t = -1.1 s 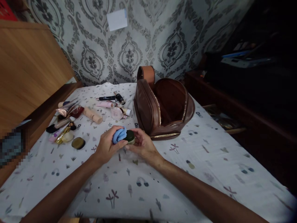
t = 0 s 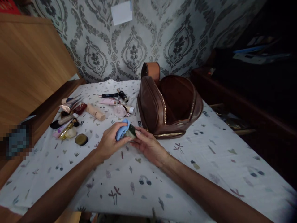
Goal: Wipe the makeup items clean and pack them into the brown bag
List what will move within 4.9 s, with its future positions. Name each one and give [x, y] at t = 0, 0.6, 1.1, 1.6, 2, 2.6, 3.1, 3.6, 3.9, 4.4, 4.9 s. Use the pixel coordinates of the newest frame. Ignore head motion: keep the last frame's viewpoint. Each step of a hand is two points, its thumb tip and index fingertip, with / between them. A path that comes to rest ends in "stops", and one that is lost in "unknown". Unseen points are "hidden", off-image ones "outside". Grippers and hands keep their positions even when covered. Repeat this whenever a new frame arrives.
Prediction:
small green jar with dark lid: [131, 131] [131, 137] [135, 139] [136, 131] [135, 133] [157, 121] [186, 93] hidden hidden hidden hidden
blue cloth: [123, 130] [123, 132] [125, 131] [122, 132] [126, 131] [136, 145] [169, 145] [168, 146] stops
left hand: [130, 136]/[127, 126] [133, 142]/[132, 127] [132, 142]/[136, 137] [131, 142]/[134, 141] [131, 141]/[130, 125] [148, 134]/[145, 141] [178, 144]/[177, 127] [172, 147]/[177, 129] [171, 147]/[177, 127] stops
right hand: [135, 132]/[133, 129] [135, 132]/[133, 136] [135, 132]/[133, 134] [138, 126]/[133, 132] [139, 128]/[133, 131] [156, 134]/[155, 107] [182, 101]/[187, 86] [176, 123]/[172, 118] [176, 124]/[173, 121] [175, 125]/[168, 112] [173, 126]/[166, 113]

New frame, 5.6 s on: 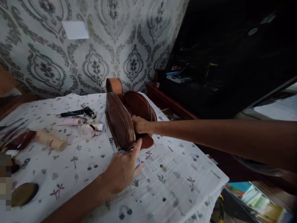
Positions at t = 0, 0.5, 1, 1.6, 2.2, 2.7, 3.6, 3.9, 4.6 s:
blue cloth: [137, 162] [138, 162] [137, 162] [137, 162] [138, 161] [140, 155] [140, 162] [136, 166] [50, 151]
left hand: [139, 160]/[141, 140] [139, 161]/[140, 140] [139, 161]/[140, 140] [138, 160]/[141, 140] [143, 159]/[143, 138] [143, 157]/[145, 137] [142, 160]/[143, 139] [138, 167]/[138, 145] [73, 151]/[74, 148]
right hand: [134, 132]/[131, 124] [137, 138]/[134, 129] [134, 134]/[133, 127] [138, 137]/[134, 134] [148, 121]/[154, 103] [151, 125]/[155, 113] [153, 127]/[156, 116] [155, 133]/[158, 118] [89, 152]/[83, 147]

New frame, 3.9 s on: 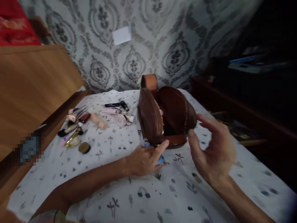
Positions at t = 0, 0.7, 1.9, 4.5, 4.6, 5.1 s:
blue cloth: [160, 160] [97, 128] hidden [97, 128] [98, 131] [105, 137]
dark red bottle with white cap: [84, 118] [84, 118] [85, 118] [102, 135] [104, 138] [107, 145]
round pink compact: [120, 120] [120, 120] [114, 130] [116, 131] stops
left hand: [163, 163]/[166, 141] [110, 132]/[111, 131] [81, 123]/[82, 119] [105, 127]/[100, 124] [107, 129]/[102, 126] [112, 136]/[110, 131]
right hand: [187, 131]/[194, 115] [120, 136]/[117, 131] [121, 136]/[112, 134] [118, 138]/[115, 135] [118, 138]/[116, 135] [120, 135]/[117, 133]

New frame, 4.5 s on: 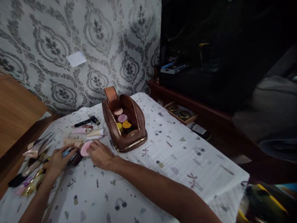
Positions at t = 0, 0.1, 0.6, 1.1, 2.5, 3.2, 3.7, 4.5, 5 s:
blue cloth: [67, 153] [68, 155] [75, 160] [75, 157] [71, 170] [76, 167] [79, 165] [87, 175] [85, 167]
dark red bottle with white cap: [77, 159] [78, 161] [77, 169] [75, 170] [77, 167] [77, 168] [84, 171] [87, 169] [79, 173]
left hand: [75, 148]/[71, 148] [76, 150]/[73, 148] [83, 155]/[82, 151] [82, 155]/[81, 147] [83, 150]/[82, 153] [81, 157]/[82, 158] [83, 154]/[85, 156] [91, 158]/[93, 166] [87, 157]/[90, 155]
right hand: [90, 155]/[87, 153] [90, 155]/[87, 153] [92, 151]/[89, 150] [83, 159]/[83, 156] [80, 176]/[83, 161] [71, 176]/[77, 158] [85, 173]/[86, 163] [89, 168]/[87, 163] [90, 159]/[91, 155]

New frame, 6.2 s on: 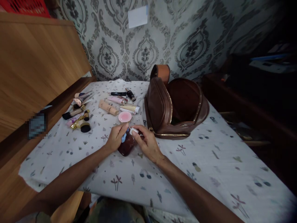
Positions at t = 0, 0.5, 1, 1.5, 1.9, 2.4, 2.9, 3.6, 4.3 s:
blue cloth: [124, 136] [122, 130] [122, 135] [120, 131] [126, 135] [135, 135] [124, 136] [126, 135] [116, 134]
dark red bottle with white cap: [127, 144] [128, 138] [127, 138] [126, 138] [128, 138] [135, 138] [133, 133] [132, 135] [127, 133]
left hand: [129, 124]/[127, 133] [122, 116]/[127, 127] [128, 122]/[127, 132] [124, 120]/[122, 129] [130, 129]/[131, 131] [138, 141]/[138, 133] [132, 140]/[127, 142] [129, 131]/[130, 134] [124, 136]/[123, 129]
right hand: [132, 131]/[129, 128] [136, 127]/[134, 125] [135, 128]/[134, 126] [133, 129]/[133, 129] [134, 128]/[136, 130] [136, 126]/[136, 127] [137, 124]/[138, 129] [136, 126]/[134, 127] [133, 127]/[134, 126]

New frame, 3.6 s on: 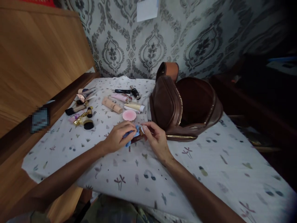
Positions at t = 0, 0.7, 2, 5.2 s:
blue cloth: [131, 135] [121, 133] [123, 137] hidden
dark red bottle with white cap: [137, 135] [132, 133] [133, 130] [186, 96]
left hand: [135, 131]/[136, 134] [129, 135]/[128, 128] [124, 134]/[127, 128] [174, 106]/[174, 99]
right hand: [142, 126]/[140, 126] [140, 127]/[140, 126] [142, 126]/[143, 125] [193, 93]/[187, 91]

